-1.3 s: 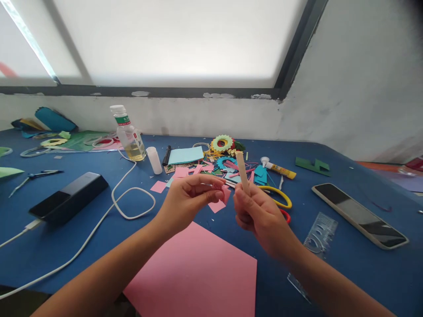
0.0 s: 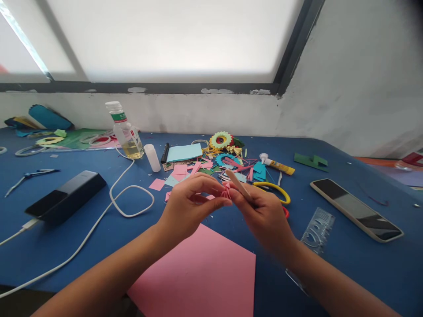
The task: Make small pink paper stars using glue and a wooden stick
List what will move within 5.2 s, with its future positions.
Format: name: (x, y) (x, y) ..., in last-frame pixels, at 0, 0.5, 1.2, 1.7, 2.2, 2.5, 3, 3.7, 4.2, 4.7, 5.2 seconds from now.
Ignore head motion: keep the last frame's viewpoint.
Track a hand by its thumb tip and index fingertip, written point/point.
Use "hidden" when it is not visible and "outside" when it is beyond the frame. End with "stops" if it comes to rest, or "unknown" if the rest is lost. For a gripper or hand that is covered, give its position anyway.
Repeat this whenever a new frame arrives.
flat wooden craft stick: (241, 188) (241, 189) (242, 192) (245, 191) (256, 184) (245, 184) (244, 190) (240, 199) (235, 208) (236, 213) (232, 221)
left hand: (232, 201)/(227, 197) (230, 199)/(224, 189) (233, 197)/(221, 197) (227, 192)/(224, 187) (218, 187)/(225, 185) (220, 187)/(226, 185) (221, 191)/(222, 181) (222, 194)/(226, 188) (227, 196)/(228, 194) stops
right hand: (229, 191)/(218, 196) (230, 192)/(220, 198) (231, 195)/(220, 188) (232, 191)/(225, 185) (236, 189)/(226, 185) (228, 193)/(220, 195) (225, 200)/(221, 197) (226, 205)/(234, 193) (234, 207)/(239, 204) (229, 203)/(233, 202) (230, 207)/(225, 198)

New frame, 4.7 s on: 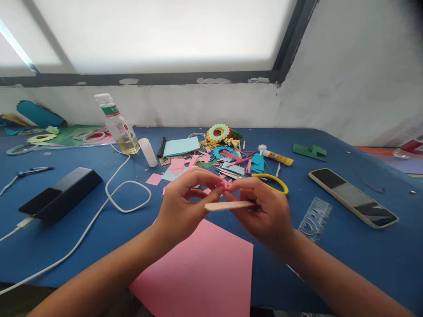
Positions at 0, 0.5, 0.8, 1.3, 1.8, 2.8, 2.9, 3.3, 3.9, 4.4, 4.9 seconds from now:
flat wooden craft stick: (231, 205) (228, 213) (243, 204) (250, 187) (249, 191) (260, 164) (259, 164) (258, 172) (250, 200) (244, 205) (250, 205)
left hand: (224, 189)/(223, 188) (223, 188)/(224, 185) (221, 187)/(223, 184) (219, 185)/(220, 182) (222, 186)/(221, 179) (221, 192)/(222, 176) (223, 191)/(222, 178) (224, 190)/(220, 182) (227, 195)/(218, 191) (225, 194)/(220, 186) (227, 193)/(226, 184)
right hand: (224, 196)/(228, 194) (225, 199)/(220, 190) (227, 192)/(225, 185) (230, 187)/(233, 182) (228, 188)/(229, 189) (233, 181)/(238, 192) (231, 183)/(237, 193) (229, 186)/(229, 195) (227, 192)/(229, 197) (230, 191)/(234, 193) (228, 194)/(227, 194)

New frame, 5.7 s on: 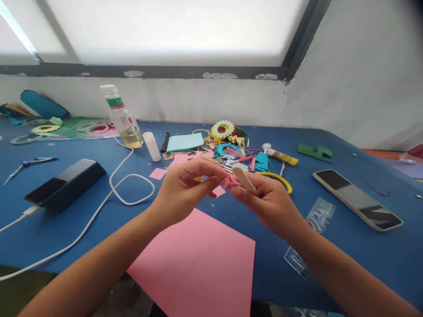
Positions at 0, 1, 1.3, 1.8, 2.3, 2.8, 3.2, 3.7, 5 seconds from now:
small pink paper star: (230, 181) (229, 176) (230, 175) (212, 155) (213, 156) (214, 161) (216, 163) (218, 166) (217, 166)
flat wooden craft stick: (246, 181) (243, 188) (249, 183) (238, 169) (236, 168) (235, 169) (234, 170) stops
left hand: (225, 179)/(230, 182) (231, 185)/(233, 170) (232, 184)/(232, 169) (212, 162)/(215, 154) (207, 165)/(215, 157) (209, 168)/(218, 160) (209, 172)/(221, 165) (212, 170)/(219, 172) (210, 176)/(219, 174)
right hand: (227, 188)/(222, 192) (231, 186)/(226, 182) (231, 183)/(228, 185) (245, 172)/(237, 194) (243, 174)/(238, 195) (243, 176)/(239, 199) (242, 175)/(236, 198) (243, 178)/(240, 201) (242, 173)/(241, 190)

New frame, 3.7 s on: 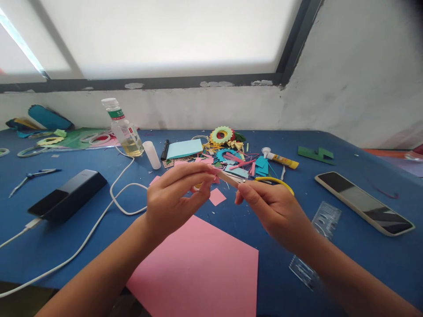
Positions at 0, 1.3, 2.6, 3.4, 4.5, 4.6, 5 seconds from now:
small pink paper star: (215, 175) (214, 175) (218, 183) (221, 181) (242, 209) stops
flat wooden craft stick: (233, 182) (234, 181) (239, 187) (259, 161) (262, 161) (262, 161) (264, 165)
left hand: (209, 179)/(216, 181) (208, 185)/(216, 183) (213, 192)/(213, 201) (217, 180)/(216, 187) (232, 210)/(241, 213) (233, 212)/(242, 215) (231, 211)/(240, 216)
right hand: (240, 186)/(239, 209) (239, 182)/(239, 198) (245, 189)/(252, 204) (248, 173)/(252, 193) (240, 202)/(247, 197) (241, 205)/(248, 198) (240, 207)/(249, 198)

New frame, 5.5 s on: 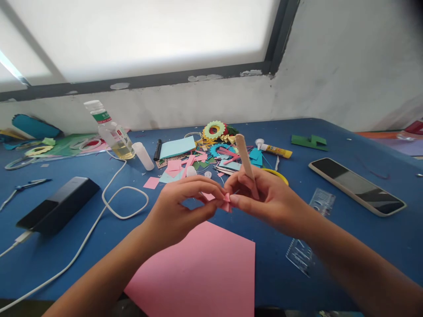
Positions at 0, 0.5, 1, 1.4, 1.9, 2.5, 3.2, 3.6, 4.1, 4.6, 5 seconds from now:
small pink paper star: (226, 203) (229, 202) (222, 208) (218, 200) (215, 192) (215, 186) (216, 187) (217, 188) (215, 191) (165, 196) (165, 196)
flat wooden craft stick: (246, 162) (251, 172) (240, 180) (243, 177) (249, 164) (250, 165) (245, 175) (242, 185) (233, 191) (235, 176) (229, 176)
left hand: (218, 202)/(228, 205) (221, 203)/(231, 209) (225, 206)/(226, 210) (221, 196)/(224, 204) (216, 188)/(218, 194) (211, 182)/(218, 180) (219, 190)/(220, 186) (217, 189)/(216, 189) (219, 196)/(223, 191) (173, 155)/(173, 155) (158, 166)/(158, 168)
right hand: (228, 199)/(244, 196) (227, 196)/(260, 197) (227, 204)/(253, 202) (222, 193)/(244, 204) (223, 185)/(258, 194) (223, 185)/(259, 196) (220, 188)/(259, 198) (225, 187)/(252, 204) (223, 190)/(230, 207) (225, 184)/(244, 194) (224, 187)/(246, 192)

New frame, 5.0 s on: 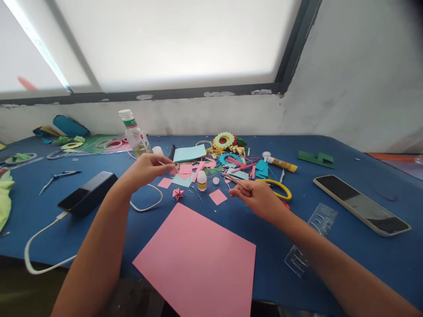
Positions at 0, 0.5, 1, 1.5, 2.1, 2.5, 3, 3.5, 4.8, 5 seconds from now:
small pink paper star: (178, 194) (178, 194) (177, 193) (177, 177) (177, 180) (176, 181) stops
left hand: (177, 167)/(176, 169) (176, 176)/(175, 177) (181, 198)/(178, 194) (181, 178)/(178, 174) (179, 177)/(181, 180) (188, 175)/(189, 182) (179, 168)/(181, 171) (173, 176)/(174, 176) (174, 173)/(177, 177) (174, 172)/(177, 174)

